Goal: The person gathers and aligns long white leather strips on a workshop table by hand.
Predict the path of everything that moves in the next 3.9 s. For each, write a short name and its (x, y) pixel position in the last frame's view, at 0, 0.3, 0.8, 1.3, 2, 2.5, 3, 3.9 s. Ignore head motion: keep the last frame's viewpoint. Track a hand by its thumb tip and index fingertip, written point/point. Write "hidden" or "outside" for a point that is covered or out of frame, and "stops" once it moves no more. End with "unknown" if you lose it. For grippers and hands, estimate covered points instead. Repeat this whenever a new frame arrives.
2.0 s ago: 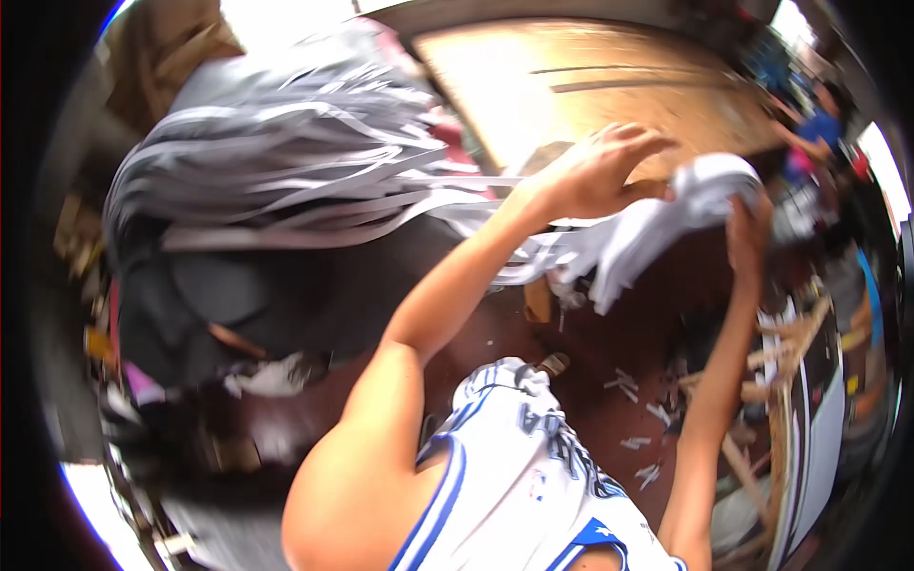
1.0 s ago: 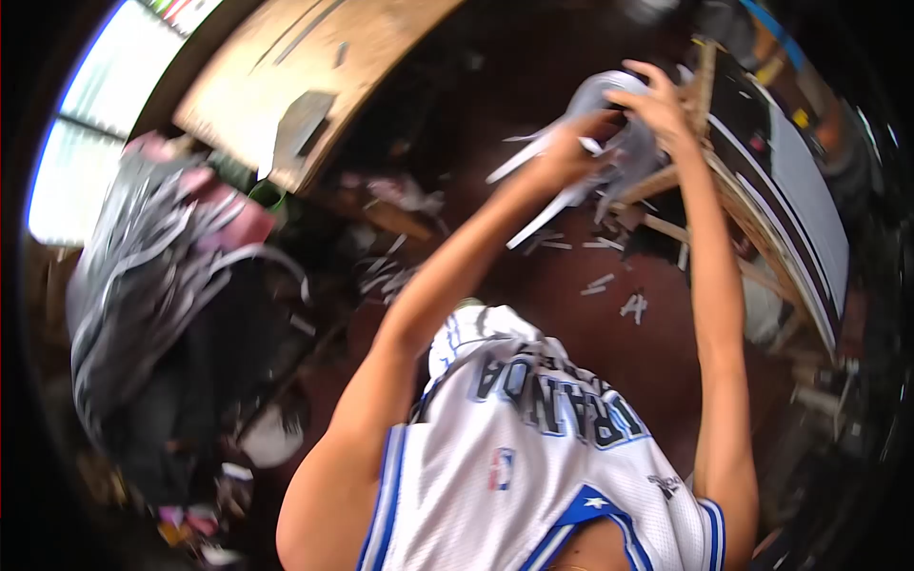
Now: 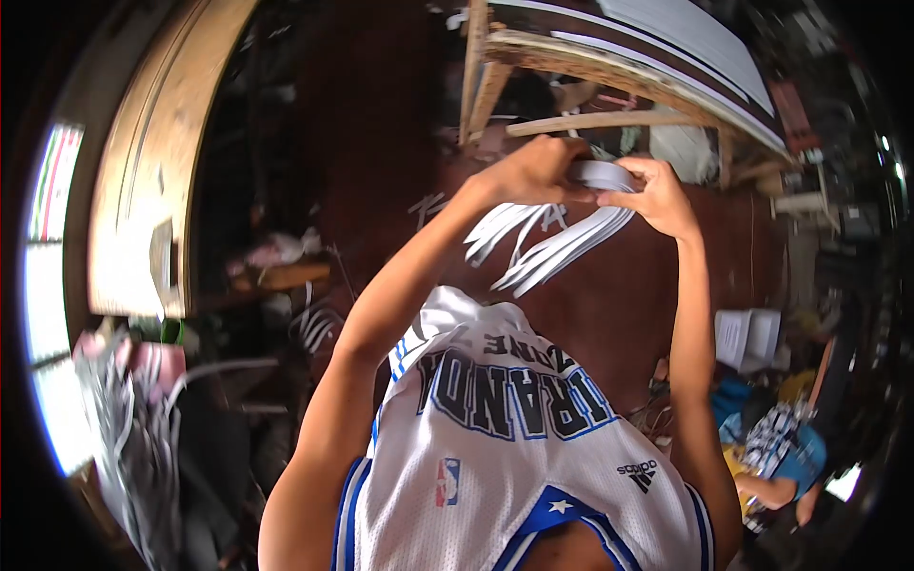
thick bundle of white leather strips: (600, 177) (654, 166) (707, 131) (723, 133) (689, 80) (680, 75) (675, 87) (669, 80)
left hand: (587, 200)/(582, 172) (632, 187)/(636, 156) (686, 135)/(676, 120) (674, 125)/(663, 111) outside (514, 28)/(520, 17) (550, 38)/(555, 26) (612, 200)/(610, 200)
right hand: (601, 203)/(601, 185) (672, 177)/(673, 165) (749, 109)/(751, 96) (778, 120)/(780, 111) (762, 113)/(760, 103) (779, 100)/(777, 90) (763, 122)/(760, 112) (764, 106)/(763, 103)

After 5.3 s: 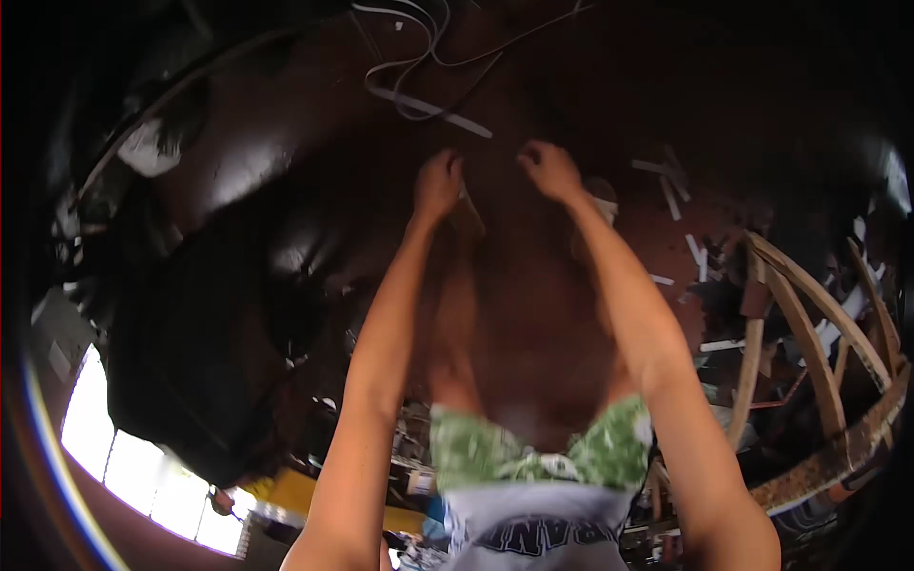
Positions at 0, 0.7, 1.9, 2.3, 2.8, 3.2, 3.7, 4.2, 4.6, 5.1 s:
thin bundle of white leather strips: (414, 60) (433, 33) outside hidden hidden outside outside outside outside outside
left hand: (459, 162)/(456, 156) (544, 45)/(545, 38) (593, 295)/(604, 274) unknown
right hand: (520, 159)/(523, 155) (481, 138)/(484, 132) (778, 321)/(763, 301) unknown

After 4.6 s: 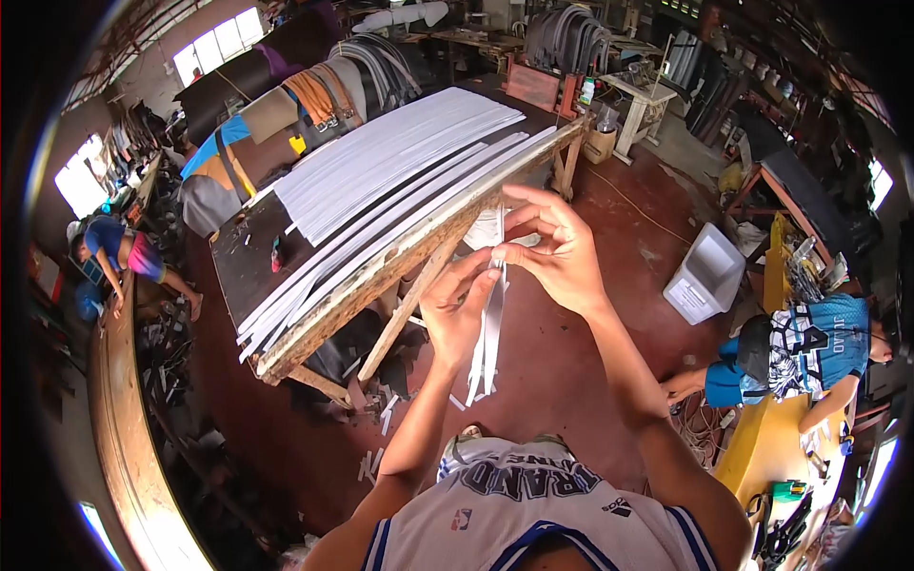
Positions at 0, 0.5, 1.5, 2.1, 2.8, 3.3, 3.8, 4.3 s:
thin bundle of white leather strips: (491, 317) (541, 213) (575, 134) (527, 115) (483, 137) (510, 160) (460, 191) (455, 184)
left hand: (492, 274)/(486, 252) (536, 187)/(534, 172) (572, 127)/(567, 118) (544, 113)/(538, 106) (513, 113)/(501, 107) (479, 207)/(471, 203) (350, 305)/(345, 297) (310, 287)/(309, 289)
right hand: (499, 252)/(503, 199) (546, 157)/(544, 125) (572, 109)/(568, 88) (542, 105)/(538, 88) (514, 76)/(514, 79) (591, 49)/(585, 46) (576, 77)/(576, 81) (557, 123)/(558, 128)

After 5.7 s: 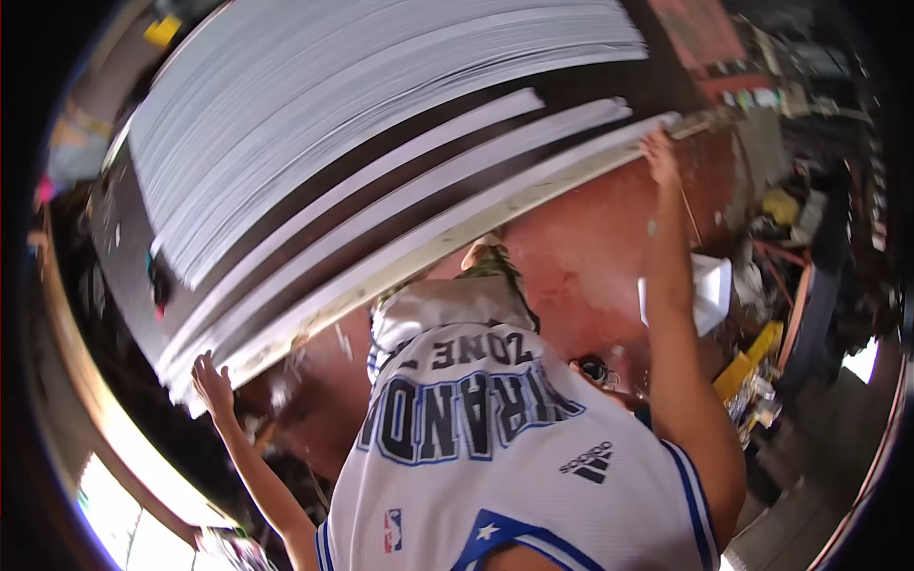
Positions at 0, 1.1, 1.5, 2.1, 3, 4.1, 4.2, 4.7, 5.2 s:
thin bundle of white leather strips: (414, 236) (619, 165) (628, 151) (638, 141) (640, 139) (638, 143) (672, 165) stops
left hand: (223, 370)/(207, 351) (619, 135)/(621, 122) (624, 138)/(626, 123) (637, 132)/(640, 119) (636, 131)/(637, 117) (637, 130)/(637, 113) (609, 123)/(607, 108) (630, 116)/(620, 105) (669, 105)/(668, 97)
right hand: (657, 126)/(651, 126) (667, 126)/(661, 127) (667, 121)/(668, 119) (664, 125)/(662, 112) (667, 121)/(662, 113) (668, 124)/(663, 112) (679, 126)/(676, 116) (675, 113)/(674, 92) (689, 105)/(685, 99)

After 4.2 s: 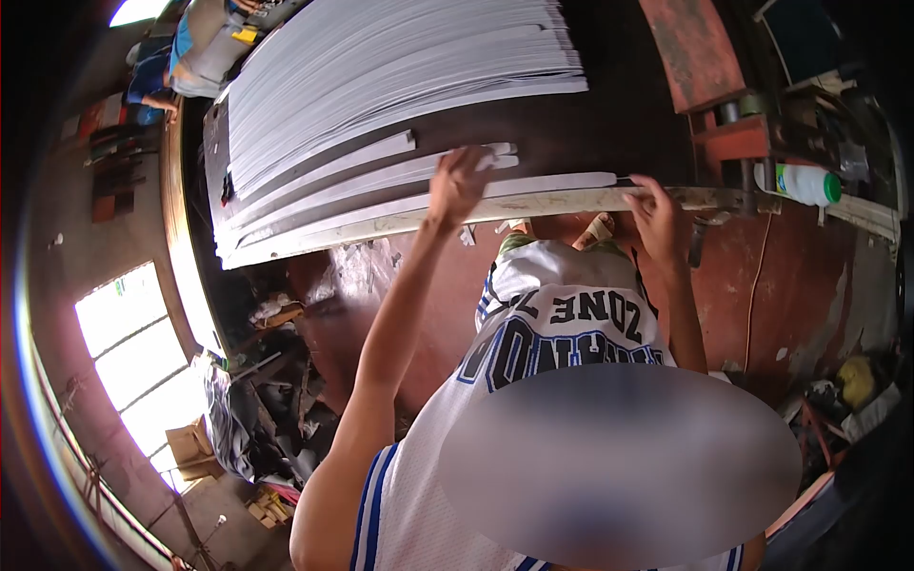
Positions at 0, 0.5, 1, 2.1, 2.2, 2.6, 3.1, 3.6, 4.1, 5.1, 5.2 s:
small bunch of white leather strips: hidden (398, 192) (434, 194) (454, 199) (454, 201) (461, 201) (460, 200) (466, 202) (460, 202) (455, 212) (456, 212)
left hand: (493, 171)/(491, 154) (519, 166)/(516, 152) (577, 159)/(583, 148) (564, 167)/(570, 146) (566, 167)/(572, 145) (576, 169)/(582, 148) (576, 175)/(582, 153) (581, 175)/(581, 148) (576, 176)/(577, 149) (582, 183)/(580, 156) (583, 181)/(580, 156)
right hand: (627, 195)/(630, 180) (576, 171)/(566, 140) (622, 164)/(619, 155) (625, 167)/(623, 144) (622, 183)/(623, 165) (633, 189)/(637, 179) (626, 168)/(628, 157) (636, 198)/(641, 179) (632, 192)/(633, 185) (622, 174)/(641, 134) (625, 169)/(640, 130)

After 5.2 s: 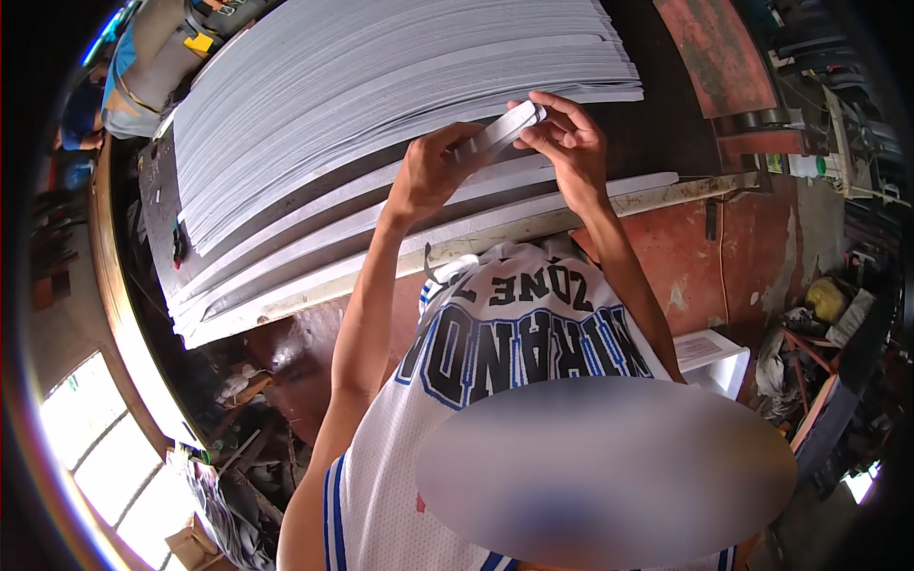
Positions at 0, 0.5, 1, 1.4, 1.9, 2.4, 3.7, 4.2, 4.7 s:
small bunch of white leather strips: (376, 214) (384, 215) (388, 214) (393, 215) (439, 211) (442, 210) (379, 200) (332, 223) (316, 229)
left hand: (489, 157)/(482, 137) (498, 151)/(496, 128) (509, 149)/(507, 126) (510, 153)/(509, 124) (512, 156)/(513, 128) (515, 158)/(515, 125) (511, 128)/(500, 113) (468, 174)/(437, 153) (507, 86)/(474, 62)
right hand: (523, 132)/(530, 94) (524, 132)/(535, 93) (532, 135)/(551, 100) (542, 129)/(559, 101) (554, 128)/(568, 98) (554, 127)/(564, 95) (503, 107)/(517, 122) (534, 113)/(542, 127) (703, 8)/outside

